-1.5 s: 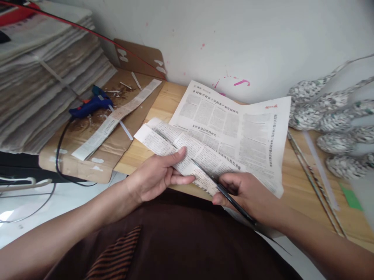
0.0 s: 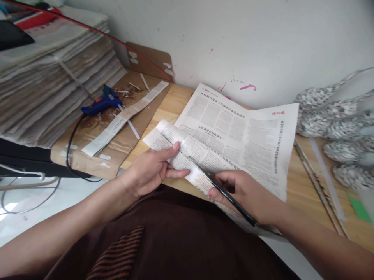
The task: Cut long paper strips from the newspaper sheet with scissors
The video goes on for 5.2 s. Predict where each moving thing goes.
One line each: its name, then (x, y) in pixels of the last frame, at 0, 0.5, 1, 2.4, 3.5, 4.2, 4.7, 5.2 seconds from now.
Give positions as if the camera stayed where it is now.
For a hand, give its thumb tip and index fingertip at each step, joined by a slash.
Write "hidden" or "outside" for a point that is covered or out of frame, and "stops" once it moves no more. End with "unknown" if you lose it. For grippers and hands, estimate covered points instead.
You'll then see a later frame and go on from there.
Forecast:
black-handled scissors: (222, 191) (223, 189) (220, 186) (215, 182) (210, 179) (204, 176) (199, 174) (194, 169)
large newspaper sheet: (237, 142) (237, 142) (237, 139) (235, 135) (233, 134) (230, 132) (230, 130) (225, 129)
long folded newspaper strip: (199, 179) (200, 180) (200, 180) (197, 179) (192, 180) (189, 180) (190, 184) (190, 186)
left hand: (181, 148)/(186, 142) (183, 147)/(189, 140) (182, 144)/(189, 138) (174, 143)/(182, 143) (165, 138)/(181, 143) (162, 137)/(178, 142) (157, 135)/(178, 143) (150, 132)/(175, 140)
right hand: (207, 196)/(224, 198) (208, 196)/(228, 197) (203, 192)/(222, 192) (201, 191)/(218, 189) (193, 190)/(209, 187) (187, 187)/(210, 183) (181, 184)/(199, 181) (177, 181)/(200, 176)

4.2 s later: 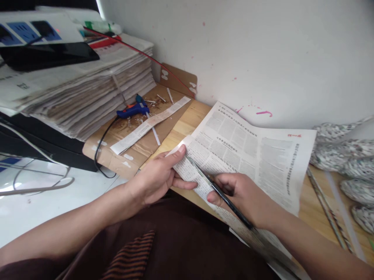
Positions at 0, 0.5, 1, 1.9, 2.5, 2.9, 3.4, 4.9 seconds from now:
black-handled scissors: (220, 192) (216, 189) (212, 183) (198, 173) (204, 171) (195, 169) hidden (227, 159)
large newspaper sheet: (252, 155) (252, 154) (249, 153) (243, 149) (242, 148) (241, 147) (239, 145) (250, 150)
long folded newspaper strip: (207, 193) (209, 198) (209, 199) (205, 196) (200, 199) (198, 199) (193, 193) (222, 198)
left hand: (186, 149)/(199, 155) (183, 147)/(200, 156) (178, 143)/(198, 153) (168, 140)/(190, 153) (170, 135)/(186, 147) (167, 136)/(181, 150) (163, 133)/(176, 147) (193, 130)/(197, 137)
right hand: (204, 199)/(225, 199) (199, 196)/(215, 196) (196, 192)/(217, 191) (183, 183)/(193, 186) (189, 183)/(208, 190) (178, 180)/(198, 185) unknown

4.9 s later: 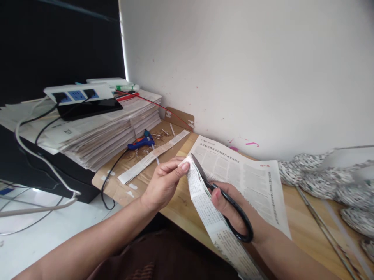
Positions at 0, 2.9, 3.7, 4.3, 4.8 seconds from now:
black-handled scissors: (215, 189) (282, 197) (285, 202) stops
large newspaper sheet: (241, 179) (222, 173) stops
long folded newspaper strip: (215, 224) hidden (218, 187) (234, 169) (233, 171)
right hand: (209, 192)/(215, 207) (276, 199)/(282, 205) (229, 245)/(223, 233) (245, 194)/(223, 200) (229, 196)/(225, 206)

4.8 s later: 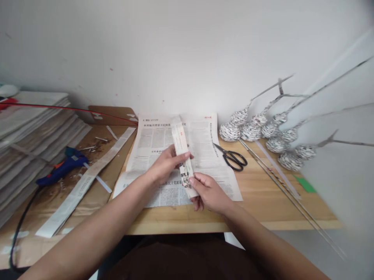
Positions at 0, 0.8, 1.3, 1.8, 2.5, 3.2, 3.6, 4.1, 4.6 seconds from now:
black-handled scissors: (230, 157) (233, 157) (230, 218) (235, 235) (241, 233) (242, 229) (248, 235) (252, 241) (249, 234)
long folded newspaper strip: (183, 152) (175, 156) (176, 153) (185, 157) (188, 172) (186, 171) (190, 171) (194, 171) (194, 174)
left hand: (191, 152)/(187, 148) (187, 151)/(186, 155) (185, 140)/(185, 145) (198, 143)/(194, 146) (224, 197)/(215, 189) (225, 203)/(216, 188) (230, 206)/(220, 190) (217, 191)/(215, 184) (220, 194)/(218, 186)
right hand: (186, 177)/(187, 187) (236, 166)/(238, 161) (237, 247)/(225, 245) (243, 244)/(221, 255) (257, 229)/(223, 254) (256, 228)/(233, 254) (260, 239)/(244, 260) (257, 247)/(257, 269) (254, 236)/(239, 255)

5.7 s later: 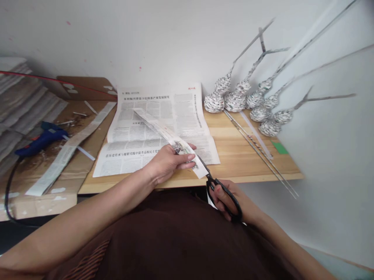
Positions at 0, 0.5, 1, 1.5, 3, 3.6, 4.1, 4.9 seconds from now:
long folded newspaper strip: (171, 138) (173, 139) (179, 142) (180, 143) (190, 151) (190, 151) (190, 154) (193, 160)
left hand: (196, 157)/(194, 149) (197, 157)/(195, 150) (202, 164)/(199, 154) (202, 164)/(200, 153) (199, 158)/(196, 150) (199, 159)/(196, 150) (202, 163)/(199, 156) (192, 155)/(188, 146)
right hand: (212, 184)/(216, 200) (221, 176)/(214, 201) (216, 178)/(210, 200) (215, 180)/(216, 201) (222, 179)/(213, 204) (221, 185)/(223, 207) (212, 176)/(208, 200) (219, 182)/(221, 207)

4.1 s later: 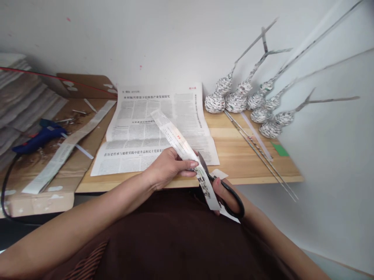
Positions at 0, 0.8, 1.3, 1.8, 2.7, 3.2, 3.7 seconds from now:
long folded newspaper strip: (189, 154) (192, 161) (192, 161) (192, 160) (190, 160) (189, 157) (179, 145)
left hand: (201, 164)/(199, 157) (191, 155)/(188, 146) (194, 156)/(191, 146) (195, 157)/(190, 146) (194, 155)/(190, 142) (190, 143)/(189, 144) (187, 143)/(183, 138)
right hand: (211, 178)/(207, 202) (218, 183)/(219, 209) unknown

